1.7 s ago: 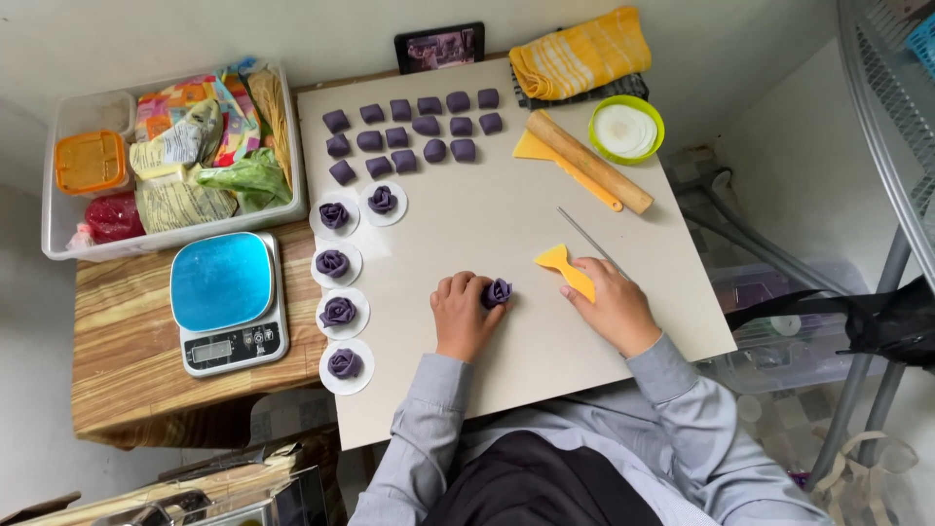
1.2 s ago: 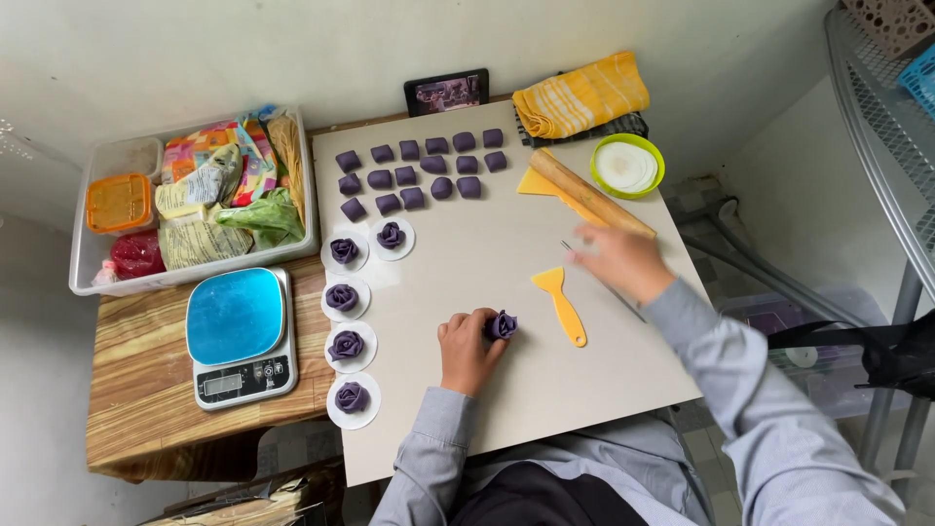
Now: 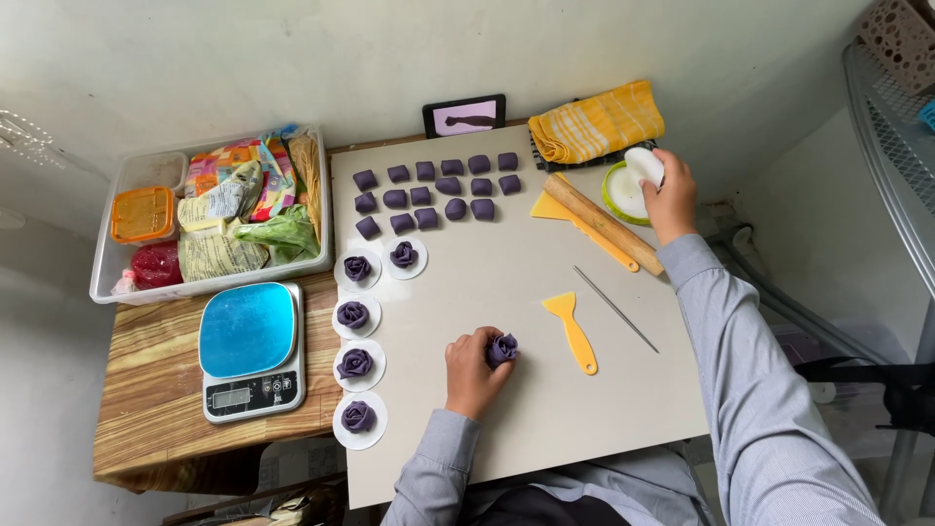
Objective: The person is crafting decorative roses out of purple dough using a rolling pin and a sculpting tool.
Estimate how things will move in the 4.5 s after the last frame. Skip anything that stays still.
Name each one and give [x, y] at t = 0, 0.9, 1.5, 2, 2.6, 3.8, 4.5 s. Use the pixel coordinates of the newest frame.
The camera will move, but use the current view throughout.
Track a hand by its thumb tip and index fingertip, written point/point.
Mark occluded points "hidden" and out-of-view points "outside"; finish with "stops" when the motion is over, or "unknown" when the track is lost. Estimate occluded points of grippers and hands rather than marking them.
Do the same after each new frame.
purple dough rose: [503, 349] [477, 347] [484, 354] [486, 356] [497, 360] [508, 367] [515, 379]
round white paper liner: [644, 167] [511, 382] stops
left hand: [509, 359]/[500, 339] [499, 352]/[480, 330] [507, 356]/[486, 343] [510, 361]/[491, 346] [495, 371]/[491, 349] [509, 388]/[499, 358] [515, 400]/[506, 376]
right hand: [645, 180]/[657, 151] [543, 373]/[542, 353] [547, 389]/[547, 373] [549, 383]/[550, 370] [542, 396]/[541, 374] [538, 410]/[535, 380] [538, 407]/[533, 382]

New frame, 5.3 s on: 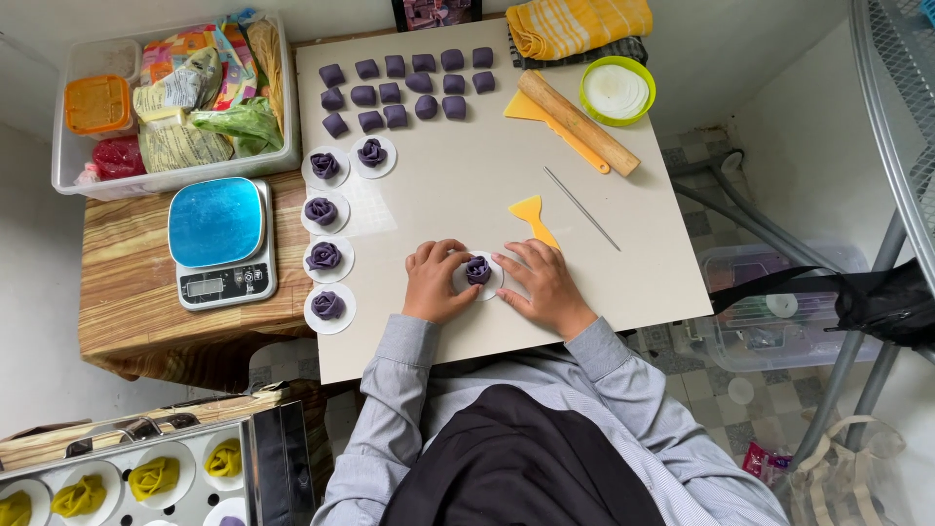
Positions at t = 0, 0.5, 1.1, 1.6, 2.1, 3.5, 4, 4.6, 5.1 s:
purple dough rose: [478, 270] [477, 268] [477, 265] [477, 265] [476, 262] [369, 195] stops
round white paper liner: [478, 276] [478, 271] [478, 269] [478, 269] [477, 268] [375, 200] stops
left hand: [478, 289]/[470, 265] [479, 287]/[470, 262] [478, 284]/[467, 261] [476, 283]/[467, 261] [475, 279]/[465, 257] [420, 236]/[381, 218] stops
right hand: [496, 291]/[492, 259] [488, 291]/[478, 261] [490, 290]/[478, 270] [483, 295]/[476, 261] [485, 293]/[478, 264] [507, 268]/[508, 240] [503, 267]/[503, 241] [501, 270]/[498, 247] [499, 269]/[496, 247]

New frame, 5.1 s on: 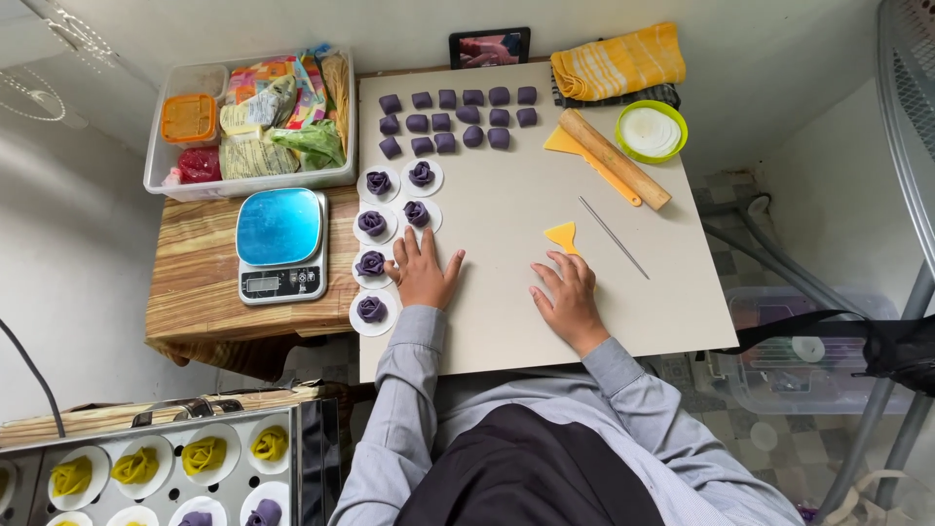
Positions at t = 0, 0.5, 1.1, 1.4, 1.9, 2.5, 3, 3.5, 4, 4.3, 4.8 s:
piece of purple dough: [498, 137] [498, 137] [498, 137] [498, 137] [496, 137] [495, 140] [499, 138] [517, 127] [487, 148] [490, 166] [491, 194]
right hand: [534, 288]/[533, 267] [533, 287]/[530, 260] [532, 287]/[528, 255] [528, 277]/[529, 239] [488, 154]/[491, 114] [489, 141]/[491, 133] [496, 134]/[497, 129] [510, 123]/[520, 112] [478, 147]/[485, 134] [482, 165]/[488, 153] [487, 193]/[489, 180]

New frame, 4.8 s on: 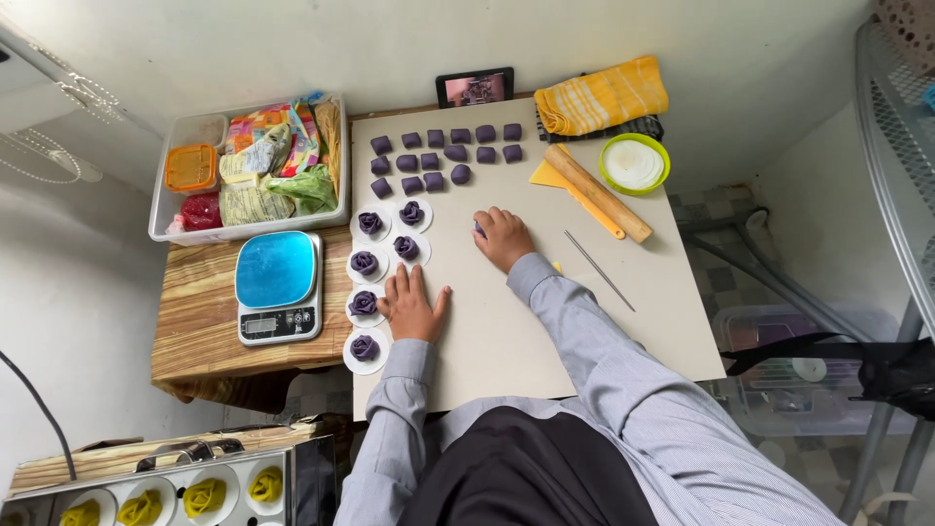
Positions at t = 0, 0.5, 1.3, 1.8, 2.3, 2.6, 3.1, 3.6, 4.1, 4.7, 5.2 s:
small yellow scraper: [557, 266] [557, 266] [590, 295] [590, 262] stops
thin metal stick: [600, 270] [600, 270] [608, 264] [607, 242] stops
piece of purple dough: [481, 231] [492, 271] hidden hidden [485, 301] [494, 305] [492, 305] [473, 299] [485, 302] [491, 295] [479, 303]
left hand: [448, 288]/[418, 268] [458, 296]/[440, 270] [479, 291]/[485, 296] [468, 293]/[479, 280] [494, 293]/[481, 267] [495, 291]/[503, 299] [488, 291]/[503, 294] [453, 283]/[481, 286] [476, 277]/[487, 288] [490, 283]/[496, 279] [490, 291]/[495, 289]
right hand: [475, 233]/[477, 219] [480, 276]/[483, 259] [571, 307]/[571, 290] [533, 280]/[528, 263] [490, 310]/[494, 292] [493, 310]/[496, 295] [484, 318]/[492, 288] [489, 321]/[490, 291] [510, 282]/[518, 262] [509, 279]/[515, 263] [511, 284]/[514, 270]

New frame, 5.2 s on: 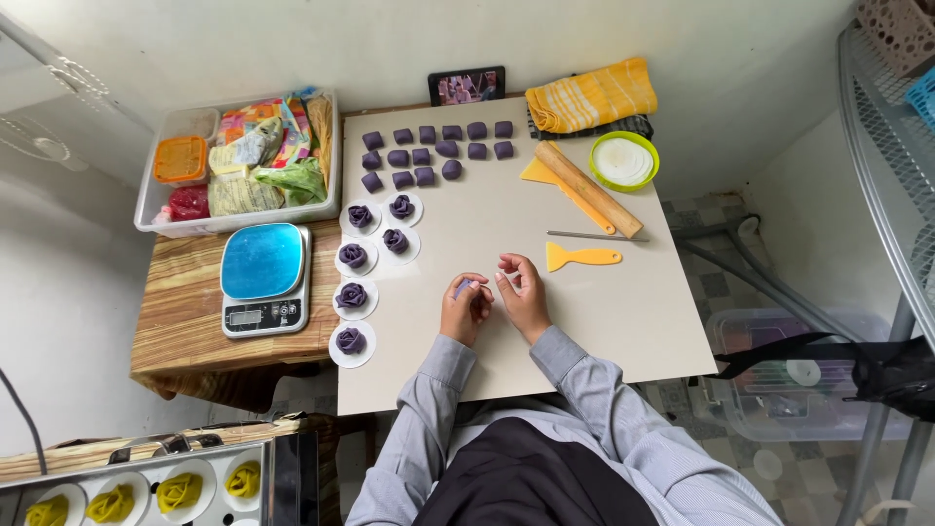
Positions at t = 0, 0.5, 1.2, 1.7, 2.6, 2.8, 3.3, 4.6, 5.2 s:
piece of purple dough: [466, 291] [480, 295] [472, 287] [472, 291] [474, 285] [456, 293] hidden [455, 292] [451, 306]
left hand: [477, 280]/[482, 280] [484, 277]/[495, 288] [460, 274]/[479, 269] [468, 280]/[471, 263] [460, 273]/[468, 267] [450, 272]/[460, 276] [438, 267]/[449, 302] [443, 269]/[457, 275] [420, 273]/[450, 301]

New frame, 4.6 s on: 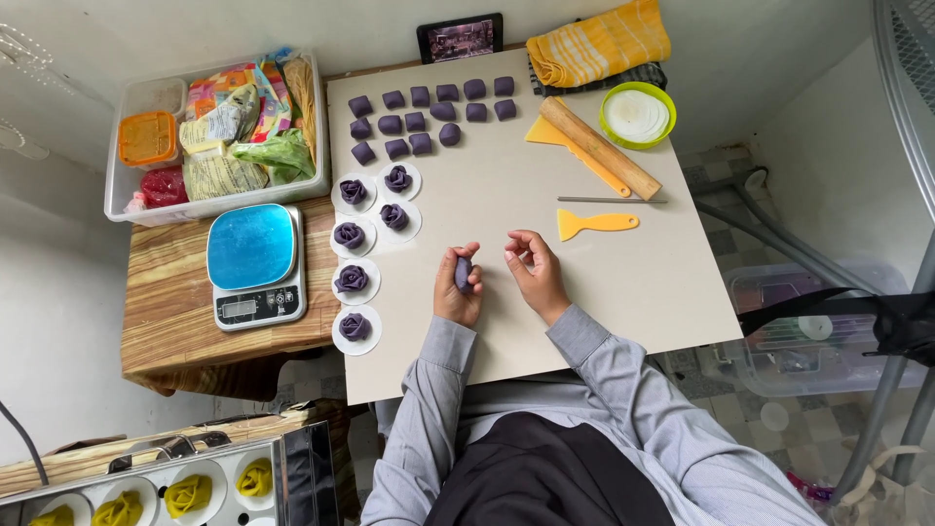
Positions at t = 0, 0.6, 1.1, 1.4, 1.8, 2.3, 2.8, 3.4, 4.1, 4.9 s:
piece of purple dough: [463, 273] [459, 288] [469, 278] [468, 284] [463, 298] [465, 286] [473, 275] [481, 269] [494, 274] [484, 262]
left hand: [449, 249]/[463, 255] [424, 255]/[458, 283] [453, 252]/[471, 261] [444, 254]/[466, 279] [426, 256]/[456, 292] [452, 250]/[462, 272] [478, 266]/[471, 247] [465, 264]/[475, 249] [490, 267]/[500, 248] [427, 248]/[452, 283]
right hand: [508, 252]/[510, 236] [508, 253]/[508, 239] [507, 252]/[508, 238] [507, 253]/[507, 240] [507, 253]/[507, 240] [505, 253]/[506, 240] [506, 253]/[506, 238] [475, 287]/[480, 262] [495, 279]/[495, 263] [508, 249]/[509, 242]

